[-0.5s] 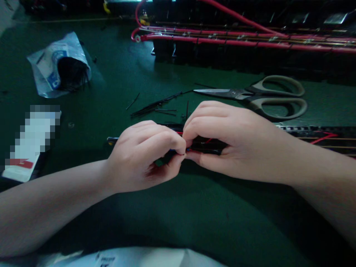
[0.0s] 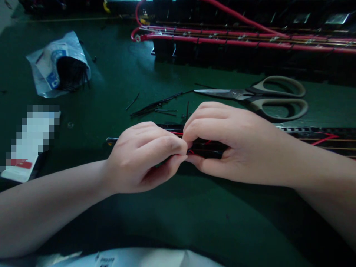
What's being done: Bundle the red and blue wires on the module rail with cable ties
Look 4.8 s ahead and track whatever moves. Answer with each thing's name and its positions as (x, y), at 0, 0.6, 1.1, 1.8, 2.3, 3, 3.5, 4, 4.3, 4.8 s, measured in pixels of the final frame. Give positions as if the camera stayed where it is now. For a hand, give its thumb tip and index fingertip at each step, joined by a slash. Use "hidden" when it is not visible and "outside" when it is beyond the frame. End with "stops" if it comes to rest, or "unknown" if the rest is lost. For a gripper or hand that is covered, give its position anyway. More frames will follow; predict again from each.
left hand: (180, 153)/(182, 158) (181, 158)/(184, 160) (182, 157)/(182, 159) (185, 164)/(185, 164) (183, 157)/(185, 161) (183, 156)/(184, 162) (187, 160)/(185, 165) (187, 164)/(188, 164) (188, 165)/(184, 166) (187, 166)/(182, 168)

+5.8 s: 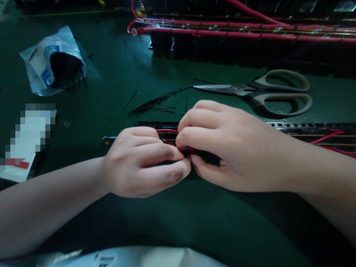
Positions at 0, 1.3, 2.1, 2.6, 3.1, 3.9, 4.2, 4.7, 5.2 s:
black cable tie: (186, 153) (186, 155) (185, 157) stops
left hand: (187, 168)/(180, 169) (187, 174)/(185, 170) (186, 160)/(175, 171) (183, 163)/(178, 173) (184, 161)/(160, 178) (184, 169)/(184, 175) (184, 170)/(185, 174) (183, 169)/(180, 173) (182, 167)/(178, 174)
right hand: (193, 149)/(185, 154) (193, 149)/(186, 155) (194, 152)/(190, 161) (193, 153)/(193, 161) (190, 150)/(188, 158) stops

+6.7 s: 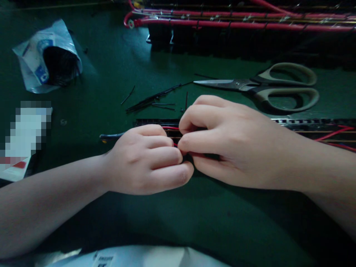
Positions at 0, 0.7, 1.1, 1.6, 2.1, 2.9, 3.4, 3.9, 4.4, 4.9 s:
black cable tie: (185, 157) (185, 157) (185, 157) (185, 157) (185, 158) (186, 147) stops
left hand: (185, 166)/(180, 169) (185, 167)/(180, 170) (186, 168)/(180, 171) (188, 173)/(182, 174) (186, 176)/(180, 180) (184, 173)/(186, 175) (187, 175)/(187, 174) (186, 176)/(188, 174) (179, 147)/(183, 145) (178, 145)/(186, 141)
right hand: (186, 145)/(191, 157) (186, 145)/(191, 158) (189, 145)/(190, 158) (189, 145)/(186, 155) (190, 145)/(186, 153) (226, 109)/(201, 107) (228, 103)/(201, 100) (215, 111)/(203, 121) (207, 108)/(215, 124) (206, 108)/(220, 123)

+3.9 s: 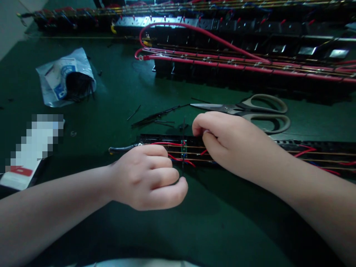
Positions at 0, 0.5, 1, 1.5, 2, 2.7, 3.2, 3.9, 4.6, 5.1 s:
black module rail with red and blue wires: (296, 153) (296, 153) (296, 153) (304, 151) (296, 155) (280, 153) (270, 153) (272, 149) stops
black cable tie: (183, 159) (149, 163) stops
left hand: (182, 187)/(184, 185) (177, 160)/(180, 159) (176, 158)/(183, 155) (176, 157)/(176, 157) (175, 154)/(177, 147) (183, 158)/(176, 141) (177, 154)/(176, 141) (181, 156)/(176, 140) (184, 155)/(176, 143) (162, 109)/(162, 108)
right hand: (208, 131)/(198, 138) (201, 128)/(208, 141) (200, 128)/(212, 140) (203, 158)/(211, 157) (202, 153)/(200, 152) (196, 155)/(191, 147) (187, 153)/(182, 147) (191, 156)/(188, 152) (191, 158)/(190, 151) (189, 158)/(187, 153)

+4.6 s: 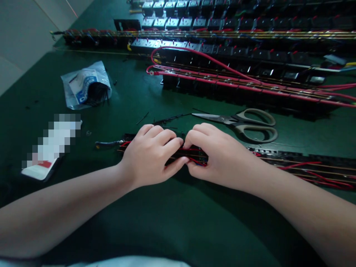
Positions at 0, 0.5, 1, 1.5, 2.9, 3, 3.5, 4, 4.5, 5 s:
black cable tie: hidden hidden hidden (164, 122) (174, 134) (174, 136) (183, 131) (180, 126) (182, 147) (182, 146)
left hand: (185, 157)/(178, 147) (168, 117)/(168, 116) (161, 120)/(162, 117) (161, 120)/(165, 119) (169, 136)/(162, 139) (169, 136)/(164, 139) (173, 139)/(175, 140) (176, 144)/(181, 144) (177, 145)/(180, 148) (177, 150)/(180, 151)
right hand: (190, 160)/(189, 154) (189, 160)/(187, 155) (189, 161)/(188, 156) (189, 160)/(187, 156) (189, 160)/(187, 155) (188, 160)/(187, 155) (190, 160)/(188, 154) (187, 155)/(186, 154) (186, 155)/(186, 154) (187, 153)/(182, 146)

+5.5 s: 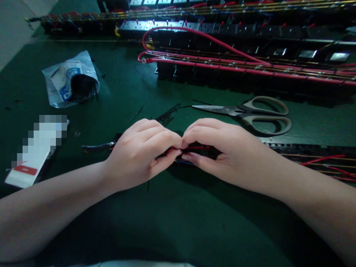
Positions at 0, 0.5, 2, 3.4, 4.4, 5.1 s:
black cable tie: (182, 145) (185, 140) (190, 131) (189, 137) (190, 134) (192, 131)
right hand: (189, 153)/(183, 153) (192, 139)/(190, 141) (195, 124)/(196, 125) (193, 135)/(194, 138) (194, 130)/(195, 135) (203, 122)/(208, 123)

